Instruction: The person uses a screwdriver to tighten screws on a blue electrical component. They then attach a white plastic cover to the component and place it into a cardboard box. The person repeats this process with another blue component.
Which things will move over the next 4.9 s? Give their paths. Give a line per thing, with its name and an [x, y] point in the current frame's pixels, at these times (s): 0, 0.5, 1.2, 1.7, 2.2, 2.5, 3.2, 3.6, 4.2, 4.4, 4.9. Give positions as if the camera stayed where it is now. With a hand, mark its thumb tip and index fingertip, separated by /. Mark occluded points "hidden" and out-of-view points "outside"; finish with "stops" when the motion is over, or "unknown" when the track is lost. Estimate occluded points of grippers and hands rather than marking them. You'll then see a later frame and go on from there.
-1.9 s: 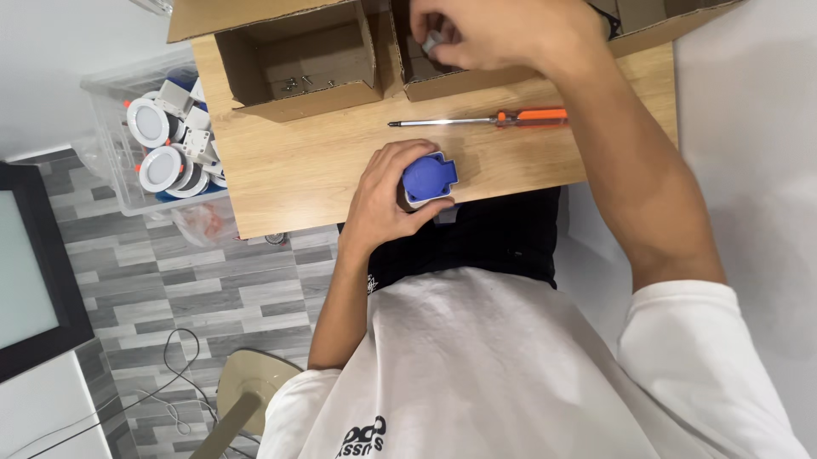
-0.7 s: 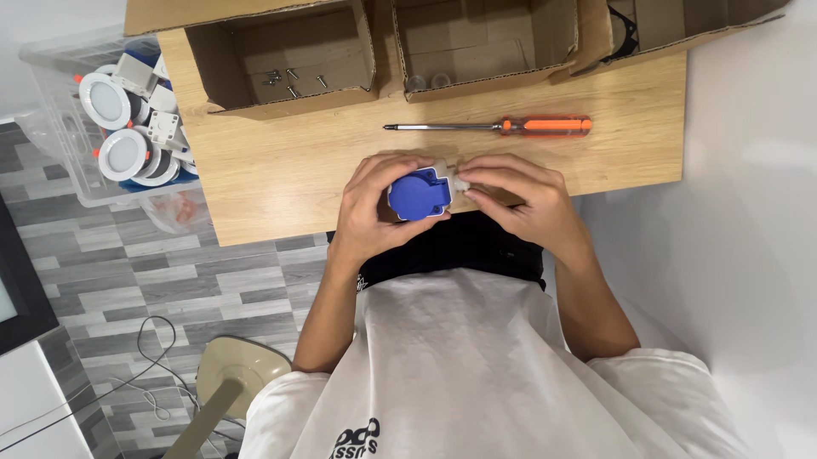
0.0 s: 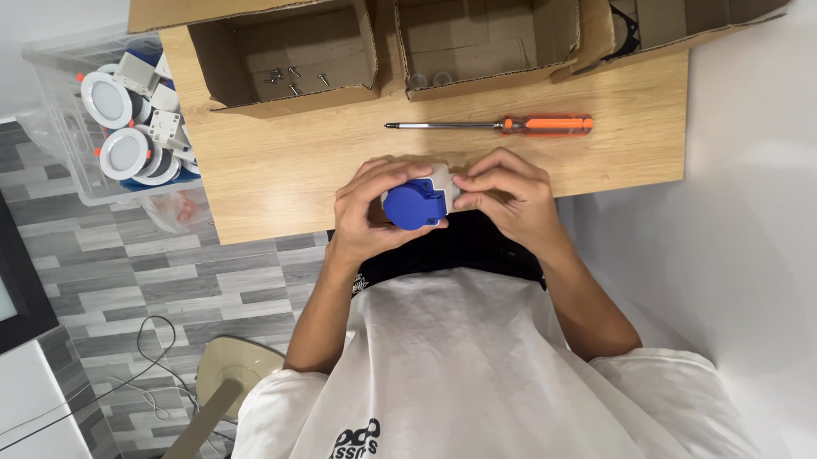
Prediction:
orange-handled screwdriver: [497, 125] [497, 125] [508, 131] [544, 107] [360, 47] [338, 43] [511, 64] [563, 123] [555, 148] [543, 162] [512, 168]
small metal screw: hidden hidden hidden hidden hidden hidden [302, 80] [341, 150] [358, 177] [369, 184] [427, 207]
left hand: [449, 216]/[411, 174] [445, 208]/[408, 176] [450, 219]/[414, 175] [446, 215]/[419, 175] [438, 201]/[416, 163] [436, 198]/[418, 162] [376, 193]/[338, 153] [356, 147]/[346, 137] [362, 172]/[363, 164] [377, 178]/[376, 169] [446, 206]/[418, 171]
right hand: [451, 200]/[455, 184] [452, 154]/[450, 168] [543, 142]/[555, 122] [641, 129]/[629, 91] [402, 57]/[419, 16] [366, 44]/[371, 16] [633, 79]/[705, 10] [715, 154]/[786, 81] [694, 163]/[764, 110] [668, 185]/[769, 113] [592, 165]/[650, 92]

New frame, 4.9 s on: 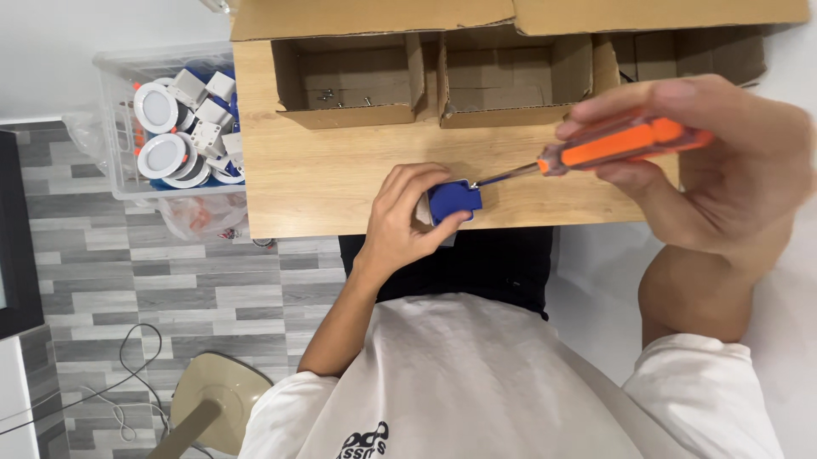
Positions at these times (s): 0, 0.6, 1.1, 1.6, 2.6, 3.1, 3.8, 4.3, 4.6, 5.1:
orange-handled screwdriver: [541, 164] [498, 168] stops
left hand: [471, 211]/[450, 177] [476, 229]/[454, 183] stops
right hand: [609, 162]/[658, 94] [530, 172]/[539, 106] [527, 185]/[514, 104] [475, 185]/[510, 106] [512, 181]/[495, 113] [475, 197]/[489, 128] [475, 208]/[486, 129] [479, 186]/[492, 124] [480, 201]/[485, 134] [463, 204]/[480, 120]

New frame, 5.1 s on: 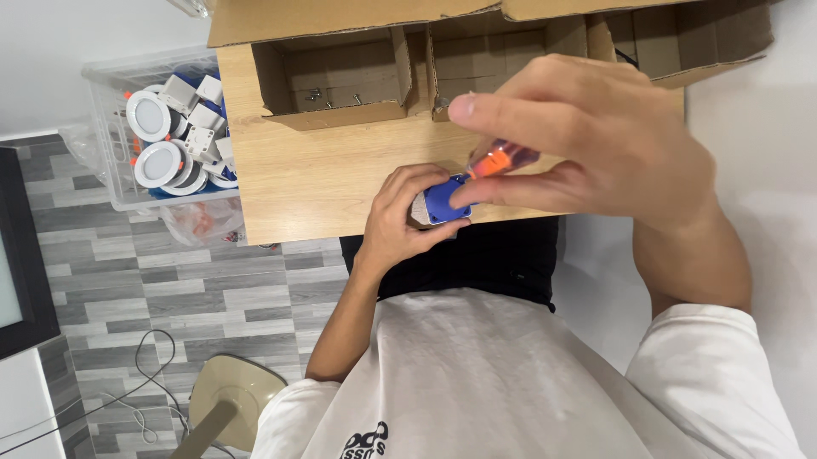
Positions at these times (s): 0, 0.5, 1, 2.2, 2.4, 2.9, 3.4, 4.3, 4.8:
orange-handled screwdriver: [477, 168] [474, 166] [478, 168] [476, 169] [501, 195] [480, 172] [507, 197] [471, 165] [470, 167]
left hand: [469, 223]/[446, 177] [470, 223]/[447, 177] [469, 223]/[446, 178] [468, 224]/[445, 177] [468, 221]/[445, 175] [471, 222]/[449, 177] [470, 223]/[445, 173] [467, 204]/[434, 177] [471, 207]/[431, 176]
right hand: [450, 205]/[460, 117] [473, 182]/[469, 121] [492, 180]/[471, 136] [474, 212]/[453, 132] [518, 179]/[441, 176] [446, 194]/[465, 137] [521, 189]/[465, 182] [446, 163]/[477, 127] [471, 173]/[504, 124]

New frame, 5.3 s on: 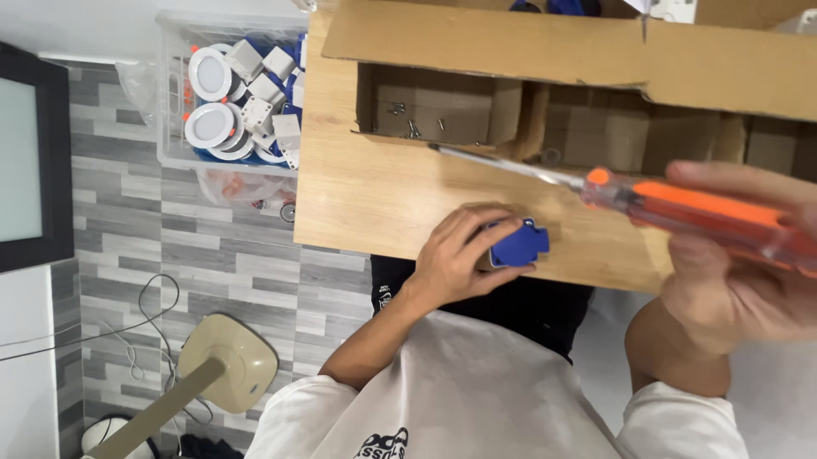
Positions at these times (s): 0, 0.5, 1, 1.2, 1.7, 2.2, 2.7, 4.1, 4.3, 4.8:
orange-handled screwdriver: [587, 186] [487, 113] [486, 108] [501, 106] [602, 175] [649, 272] [620, 286] [662, 311] [679, 300] [620, 296]
small metal screw: hidden hidden hidden hidden [435, 131] [483, 224] [461, 265] [509, 304] [526, 275] [533, 282]
left hand: [533, 266]/[518, 219] [527, 255]/[525, 208] [530, 256]/[526, 208] [531, 257]/[526, 211] [515, 263]/[502, 203] [477, 249]/[467, 224] [474, 271]/[469, 262] [508, 326]/[505, 297] [494, 300]/[486, 283] [528, 280]/[523, 233]
right hand: [688, 222]/[685, 208] [535, 152]/[575, 132] [532, 145]/[567, 125] [553, 140]/[594, 116] [695, 219]/[758, 202] [763, 320]/[808, 308] [721, 320]/[757, 299] [792, 340]/[759, 277] outside/[814, 279] [698, 324]/[697, 268]

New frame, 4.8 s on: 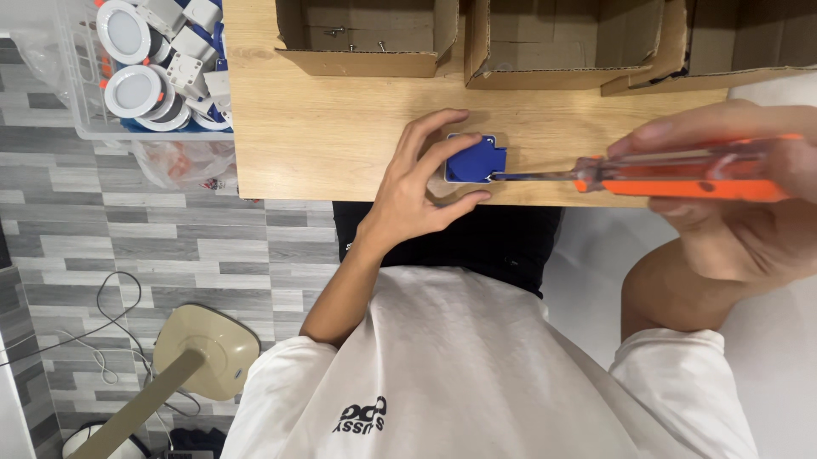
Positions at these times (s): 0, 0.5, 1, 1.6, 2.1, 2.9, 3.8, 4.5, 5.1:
orange-handled screwdriver: [580, 175] [550, 184] [553, 188] [557, 180] [550, 185] [544, 192] [551, 180] [544, 188] [541, 197]
small metal screw: [492, 177] [489, 178] [488, 178] [489, 180] [492, 178] [494, 178] [502, 176] [505, 179] [514, 181]
right hand: [657, 184]/[654, 129] [567, 226]/[685, 190] [664, 181]/[580, 179] [524, 187]/[656, 131] [562, 223]/[614, 153] [612, 221]/[592, 217] [590, 217]/[620, 145] [511, 232]/[581, 172] [535, 217]/[569, 200]

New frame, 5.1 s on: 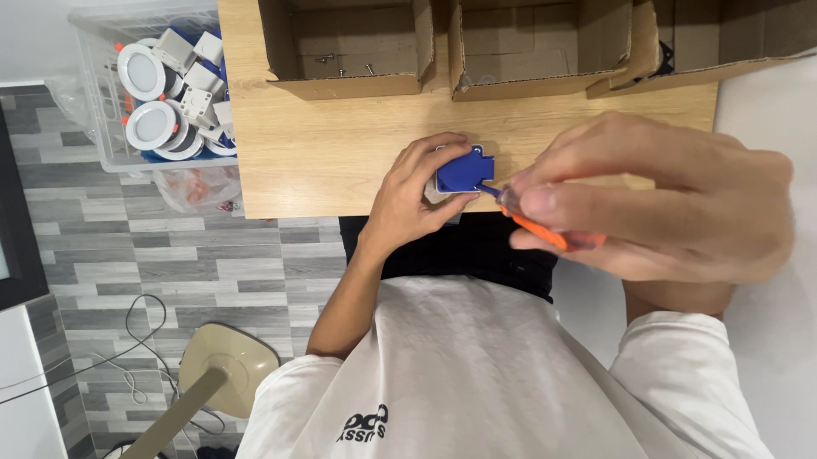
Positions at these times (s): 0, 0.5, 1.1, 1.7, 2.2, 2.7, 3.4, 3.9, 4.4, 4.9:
blue and white electrical socket: [462, 170] [464, 169] [463, 168] [462, 169] [461, 170] [463, 170] [464, 166] [472, 161] [479, 153] [473, 159]
orange-handled screwdriver: [506, 199] [511, 195] [506, 195] [505, 194] [499, 198] [505, 187] [512, 187] [553, 220] [685, 330] [488, 118]
small metal screw: [477, 149] [479, 148] [479, 147] [476, 148] [477, 149] [478, 148] [474, 143] [480, 139] stops
left hand: [479, 194]/[468, 147] [480, 193]/[471, 147] [480, 193]/[469, 146] [478, 192]/[469, 145] [479, 193]/[469, 146] [480, 193]/[468, 146] [481, 184]/[464, 144] [484, 183]/[472, 139] [483, 160]/[483, 129] [474, 170]/[478, 137]
right hand: [505, 219]/[528, 200] [465, 227]/[515, 181] [500, 221]/[522, 201] [532, 230]/[505, 187] [508, 237]/[521, 184] [472, 222]/[543, 184] [593, 235]/[529, 203] [620, 306]/[574, 210] [718, 267]/[670, 260] [536, 114]/[553, 142]

